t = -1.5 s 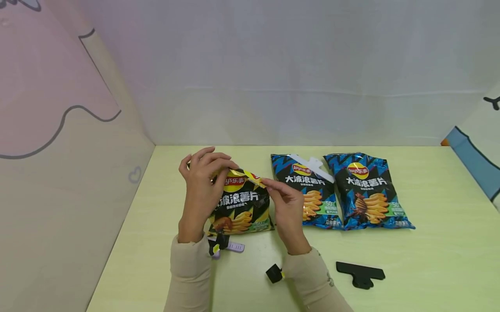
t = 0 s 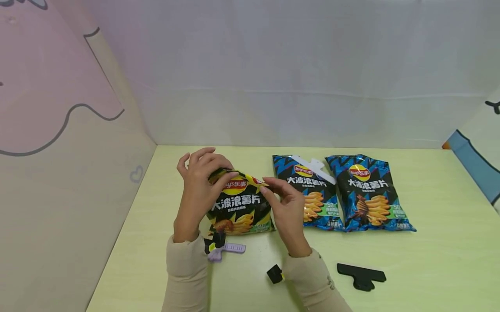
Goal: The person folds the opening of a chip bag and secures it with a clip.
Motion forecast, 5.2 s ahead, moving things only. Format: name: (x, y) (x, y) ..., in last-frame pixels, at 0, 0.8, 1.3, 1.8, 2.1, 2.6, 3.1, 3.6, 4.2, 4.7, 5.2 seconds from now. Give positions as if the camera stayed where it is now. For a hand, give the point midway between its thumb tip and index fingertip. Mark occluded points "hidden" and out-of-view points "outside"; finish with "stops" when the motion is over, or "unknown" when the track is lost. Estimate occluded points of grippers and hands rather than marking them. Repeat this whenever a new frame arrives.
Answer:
yellow chip bag: (241, 201) (236, 195) stops
purple bag clip: (220, 248) (220, 248) (220, 248) (216, 251) (215, 251) (223, 244) (223, 249) (223, 244) (231, 236) (238, 219) (248, 200)
left hand: (233, 172) (226, 169) stops
right hand: (262, 184) (268, 184) (227, 249) (217, 257) (218, 255) (223, 239) (223, 254) (227, 239) (231, 234) (241, 219) (258, 204)

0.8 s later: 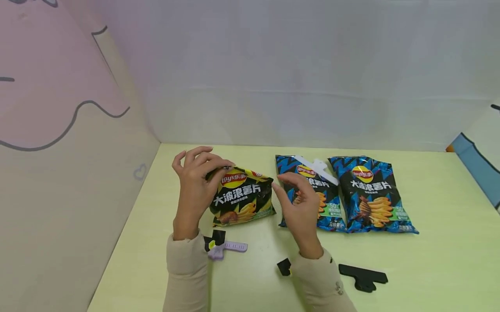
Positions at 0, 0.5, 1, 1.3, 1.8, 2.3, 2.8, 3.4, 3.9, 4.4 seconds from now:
purple bag clip: (220, 247) (220, 247) (218, 249) (218, 248) (226, 242) (226, 247) (226, 242) (234, 234) (242, 217) (252, 198)
right hand: (271, 183) (229, 247) (219, 255) (220, 253) (225, 238) (225, 252) (229, 238) (233, 232) (244, 218) (262, 203)

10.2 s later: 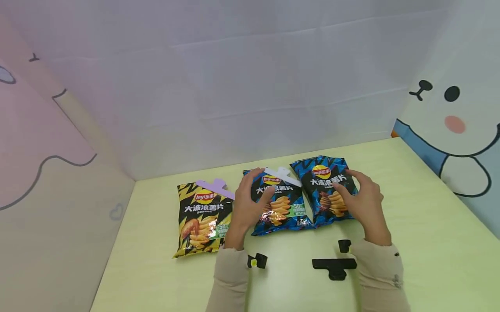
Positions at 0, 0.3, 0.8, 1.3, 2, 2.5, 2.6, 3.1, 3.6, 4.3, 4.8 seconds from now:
blue chip bag: (328, 189) (328, 189) (329, 189) (328, 189) (330, 180) (324, 165) (322, 163) (305, 155) (281, 164) (285, 187) (270, 209)
left hand: (269, 178) (297, 182) (314, 186) (318, 190) (321, 185) (313, 177) (308, 176) (277, 171) (263, 178) (255, 190) (245, 197)
right hand: (341, 176) (347, 178) (349, 183) (350, 187) (353, 177) (353, 169) (352, 169) (338, 166) (318, 171) (307, 173) (296, 183)

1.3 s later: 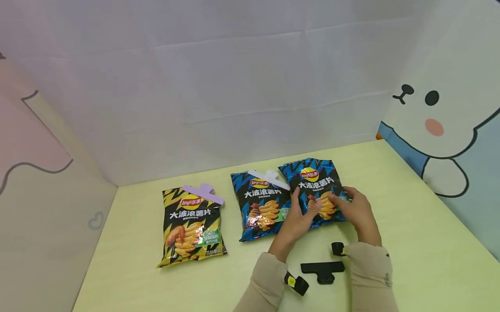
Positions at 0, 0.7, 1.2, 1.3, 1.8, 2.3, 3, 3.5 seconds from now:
blue chip bag: (316, 192) (317, 183) (312, 169) (309, 166) (292, 159) (268, 169) (273, 192) (258, 214)
left hand: (307, 193) (309, 189) (301, 181) (296, 180) (265, 175) (251, 183) (243, 195) (233, 202)
right hand: (337, 189) (340, 180) (340, 172) (339, 172) (326, 170) (306, 174) (295, 178) (284, 188)

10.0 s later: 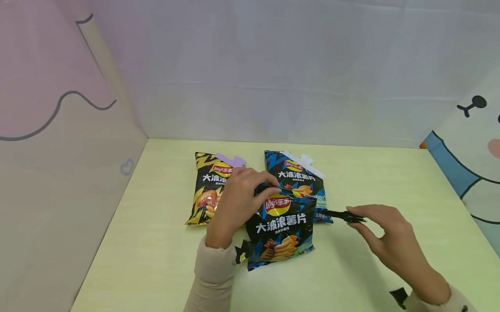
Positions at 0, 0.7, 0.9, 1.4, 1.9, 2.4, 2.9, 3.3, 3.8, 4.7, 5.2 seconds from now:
blue chip bag: (280, 225) (280, 228) (281, 227) (284, 229) (285, 228) (294, 226) (314, 220) (339, 206) (363, 185) (377, 186) (366, 190)
black bag clip: (345, 216) (308, 197) (305, 196) (303, 194) (304, 191) (319, 196) (344, 205) (375, 188) (399, 163) (399, 155) (374, 161)
left hand: (277, 189) (279, 190) (280, 190) (281, 190) (281, 185) (277, 185) (293, 200) (305, 205) (315, 199) (345, 216) (355, 229)
right hand: (345, 216) (316, 199) (315, 198) (305, 195) (305, 191) (320, 194) (348, 198) (382, 180) (405, 155) (405, 148) (376, 153)

